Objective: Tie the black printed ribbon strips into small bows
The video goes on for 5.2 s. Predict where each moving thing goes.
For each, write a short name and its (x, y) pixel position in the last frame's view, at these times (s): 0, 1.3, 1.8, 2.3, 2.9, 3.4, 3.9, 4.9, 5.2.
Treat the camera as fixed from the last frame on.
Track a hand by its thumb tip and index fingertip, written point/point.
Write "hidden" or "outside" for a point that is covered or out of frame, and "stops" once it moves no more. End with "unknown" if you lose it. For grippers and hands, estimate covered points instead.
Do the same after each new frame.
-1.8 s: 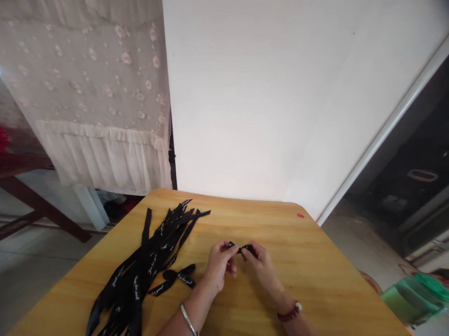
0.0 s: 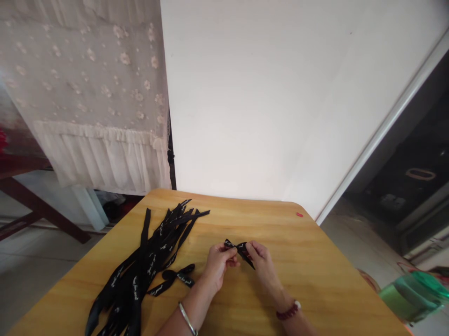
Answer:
right hand: (246, 243)/(245, 254) (238, 254)/(242, 259) (247, 242)/(244, 251) (241, 248)/(244, 256) (242, 248)/(245, 256) (242, 248)/(243, 254) (242, 248)/(244, 256) (245, 245)/(247, 255) (241, 249)/(242, 256)

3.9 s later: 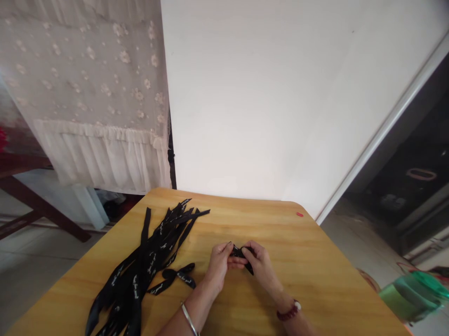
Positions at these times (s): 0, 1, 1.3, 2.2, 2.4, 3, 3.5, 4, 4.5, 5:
black printed ribbon bow: (239, 251) (238, 248) (239, 249) (244, 245) (243, 245) (234, 244) (233, 244) (235, 246) (238, 249) (240, 250)
left hand: (235, 241)/(236, 249) (241, 250)/(237, 250) (242, 252)/(237, 247) (235, 246)/(234, 244) (233, 243)/(231, 238) (237, 245)/(232, 246) (235, 245)/(229, 243) (238, 248)/(235, 246) (237, 244)/(239, 248) (239, 244)/(240, 249)
right hand: (242, 247)/(244, 255) (245, 244)/(247, 255) (241, 248)/(242, 255) (246, 243)/(247, 249) (245, 244)/(246, 249) (246, 243)/(241, 247) (240, 253)/(238, 246) (243, 246)/(243, 251) (243, 247)/(245, 254) (244, 246)/(246, 254)

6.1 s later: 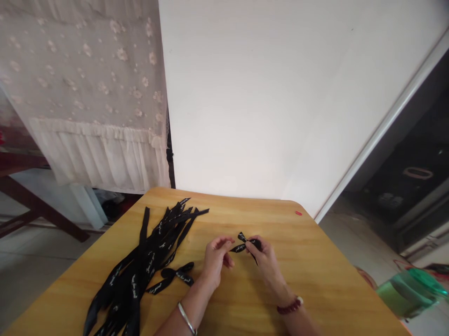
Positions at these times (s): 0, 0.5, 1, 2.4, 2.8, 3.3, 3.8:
black printed ribbon bow: (245, 244) (238, 246) (234, 244) (237, 246) stops
left hand: (233, 241)/(232, 240) (241, 250)/(238, 249) (238, 246)/(234, 244) (240, 247)/(238, 251) (241, 249)/(237, 241) (242, 248)/(236, 242) (236, 243)/(234, 246)
right hand: (246, 242)/(247, 244) (241, 245)/(241, 247) (248, 240)/(243, 247) (242, 244)/(248, 257) (246, 241)/(246, 252) (242, 246)/(240, 248) (240, 247)/(241, 251)

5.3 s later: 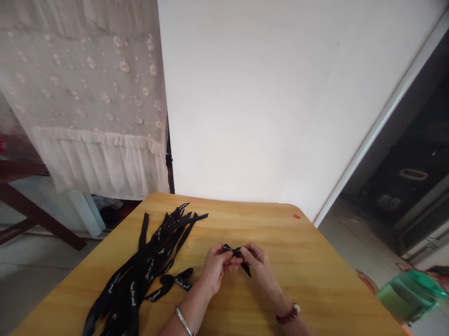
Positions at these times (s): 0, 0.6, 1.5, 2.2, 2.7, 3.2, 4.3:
left hand: (236, 251)/(230, 250) (238, 253)/(237, 253) (238, 250)/(236, 252) (239, 256)/(236, 253) (240, 257)/(235, 250) (241, 257)/(237, 254) (242, 260)/(235, 252)

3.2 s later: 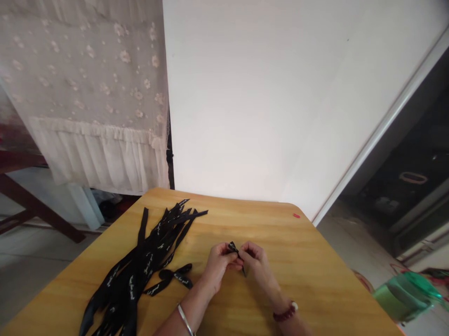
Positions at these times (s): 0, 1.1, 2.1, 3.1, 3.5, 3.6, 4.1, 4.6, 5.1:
left hand: (240, 254)/(236, 252) (241, 258)/(235, 250) (241, 253)/(235, 252) (235, 248)/(231, 244) (237, 250)/(232, 251) (237, 250)/(232, 251) (236, 248)/(232, 253) (236, 247)/(233, 244) (237, 248)/(235, 245)
right hand: (239, 252)/(242, 257) (243, 244)/(243, 254) (242, 246)/(244, 256) (239, 251)/(241, 254) (238, 253)/(239, 255) (238, 253)/(240, 257) (239, 253)/(241, 257) (240, 249)/(241, 254) (243, 247)/(242, 249)

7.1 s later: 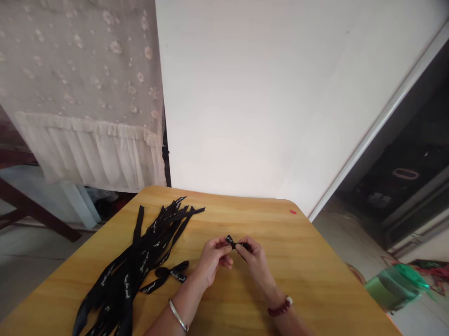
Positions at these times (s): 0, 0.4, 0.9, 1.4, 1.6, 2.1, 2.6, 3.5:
black printed ribbon bow: (234, 245) (232, 244) (231, 244) (228, 241) (228, 241) (226, 241) (230, 242) (234, 248)
left hand: (235, 248)/(232, 243) (234, 245)/(230, 247) (233, 245)/(229, 247) (230, 242)/(227, 242) (230, 243)/(227, 242) (228, 242)/(223, 242) (230, 241)/(230, 240) (234, 244)/(235, 246)
right hand: (236, 244)/(238, 247) (239, 240)/(238, 247) (245, 238)/(236, 243) (239, 241)/(234, 251) (234, 246)/(236, 252) (234, 253)/(237, 254) (240, 240)/(240, 248) (241, 241)/(245, 252)

